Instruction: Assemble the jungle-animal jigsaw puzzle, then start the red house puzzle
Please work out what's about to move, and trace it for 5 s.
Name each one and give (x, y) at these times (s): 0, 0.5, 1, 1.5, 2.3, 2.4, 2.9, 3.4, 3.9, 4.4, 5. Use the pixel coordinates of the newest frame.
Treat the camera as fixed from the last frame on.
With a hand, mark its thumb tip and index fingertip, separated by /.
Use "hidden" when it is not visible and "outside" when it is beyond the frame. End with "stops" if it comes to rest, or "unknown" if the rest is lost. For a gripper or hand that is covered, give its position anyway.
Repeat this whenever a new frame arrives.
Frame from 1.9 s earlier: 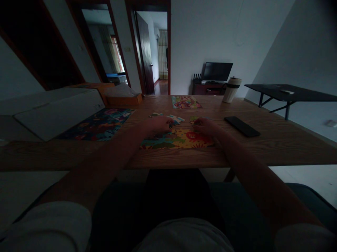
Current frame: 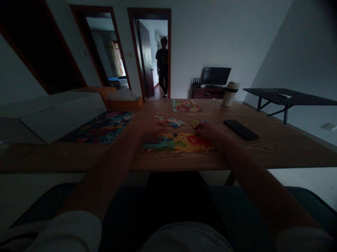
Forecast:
light blue elephant puzzle piece: hidden (205, 123) (205, 123) (205, 123) (205, 123) (205, 123) (205, 123) (197, 125) (188, 127) (179, 128) (172, 133)
right hand: (196, 132)/(195, 131) (175, 127)/(177, 123) (178, 128)/(179, 119) (178, 129)/(175, 122) (176, 129)/(168, 124) (176, 128)/(168, 120) (174, 128)/(169, 116) (199, 120)/(201, 118) (208, 120)/(209, 115) (177, 122)/(175, 116) (177, 139)/(177, 136)

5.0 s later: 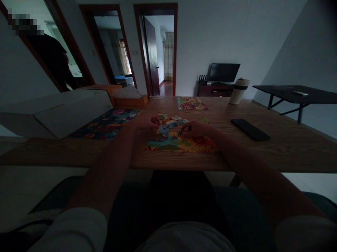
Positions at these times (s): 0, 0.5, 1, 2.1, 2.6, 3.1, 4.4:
light blue elephant puzzle piece: (176, 132) (179, 132) (181, 130) hidden (192, 129) (192, 129) (195, 127)
left hand: (159, 129)/(159, 127) (165, 137)/(167, 130) (168, 138)/(162, 134) (183, 129)/(178, 134) (184, 146)/(187, 135) (177, 147)/(180, 138) (167, 126)/(170, 121)
right hand: (181, 137)/(181, 134) (185, 137)/(185, 133) (186, 136)/(185, 132) (183, 142)/(178, 134) (199, 132)/(194, 125) (198, 134)/(194, 129) (214, 121)/(212, 119)

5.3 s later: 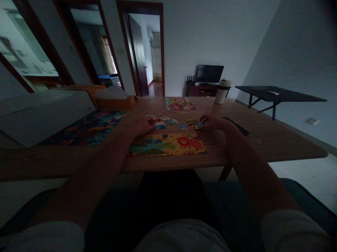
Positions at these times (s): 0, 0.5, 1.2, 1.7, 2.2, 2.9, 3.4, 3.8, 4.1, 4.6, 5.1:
light blue elephant puzzle piece: (183, 127) (183, 127) (183, 127) (180, 128) (179, 129) stops
blue puzzle piece: (199, 126) (185, 126) hidden hidden hidden hidden hidden (198, 126) (199, 125) (195, 123) (189, 125)
left hand: (155, 126)/(156, 125) (159, 127)/(161, 124) (163, 129)/(164, 128) (163, 129)/(164, 128) (163, 129)/(164, 128) (166, 133)/(167, 133) (168, 137)/(170, 136) (166, 139)/(168, 138) (163, 135)/(164, 133) (157, 127)/(158, 126) (160, 130)/(160, 128)
right hand: (201, 129)/(199, 123) (186, 131)/(186, 124) (188, 129)/(186, 127) (185, 131)/(184, 131) (185, 131)/(183, 132) (181, 134)/(178, 132) (181, 134)/(180, 131) (195, 121)/(192, 119) (200, 127)/(198, 122) (196, 128)/(192, 121) (190, 122)/(188, 120)

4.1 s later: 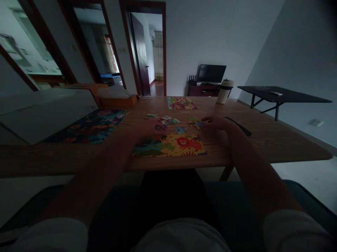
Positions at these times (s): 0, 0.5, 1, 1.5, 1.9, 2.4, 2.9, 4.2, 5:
blue puzzle piece: (200, 125) (197, 123) (190, 124) (188, 125) (176, 125) (175, 128) (174, 131) stops
left hand: (165, 134)/(166, 132) (159, 126)/(160, 125) (162, 129)/(162, 128) (162, 129)/(163, 128) (173, 130)/(173, 120) (170, 128)/(172, 122) (171, 132)/(170, 133) (162, 124)/(160, 119) (157, 127)/(157, 128)
right hand: (202, 127)/(200, 122) (197, 128)/(194, 120) (192, 122)/(190, 120) (190, 122)/(190, 120) (177, 124)/(181, 121) (178, 125)/(179, 123) (182, 120)/(181, 120) (195, 122)/(194, 120) (184, 128)/(183, 128)

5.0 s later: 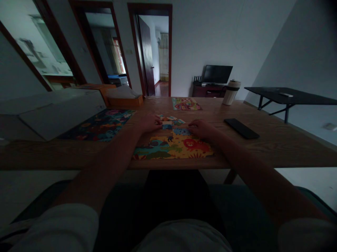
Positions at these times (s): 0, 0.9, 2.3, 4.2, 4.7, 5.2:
blue puzzle piece with pale edge: (167, 126) (177, 128) stops
left hand: (162, 127)/(162, 128) (172, 126)/(170, 126) (175, 130)/(178, 128) (175, 133)/(176, 131) (158, 121)/(155, 119) (160, 125)/(157, 121)
right hand: (189, 129)/(188, 128) (189, 132)/(186, 132) (180, 125)/(183, 120) unknown

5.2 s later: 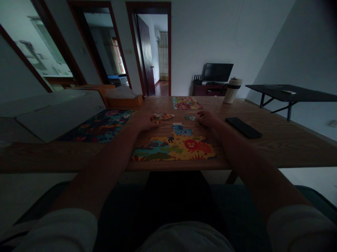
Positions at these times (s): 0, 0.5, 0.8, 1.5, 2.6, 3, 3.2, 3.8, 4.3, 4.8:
green and yellow puzzle piece: hidden (201, 126) (202, 124) (198, 127) (197, 131) (197, 133) (198, 133) (198, 133) hidden hidden
orange patterned puzzle piece: (156, 122) (157, 123) (156, 123) (160, 122) (161, 125) (161, 125) (162, 125) (163, 127) (170, 125) (168, 132)
left hand: (160, 125)/(157, 121) (161, 127)/(157, 123) (160, 127)/(158, 122) (158, 122)/(161, 116) (162, 122)/(164, 118) (162, 122)/(164, 119) (161, 123)/(164, 120) (163, 125)/(164, 122) (167, 124)/(167, 122) (164, 133)/(170, 127)
right hand: (197, 119)/(196, 115) (202, 129)/(204, 123) (203, 128)/(202, 123) (198, 126)/(199, 126) (196, 127)/(195, 129) (194, 129)/(194, 128) (194, 130)/(195, 129) (197, 120)/(198, 123) (193, 126)/(194, 126) (195, 128)/(194, 128)

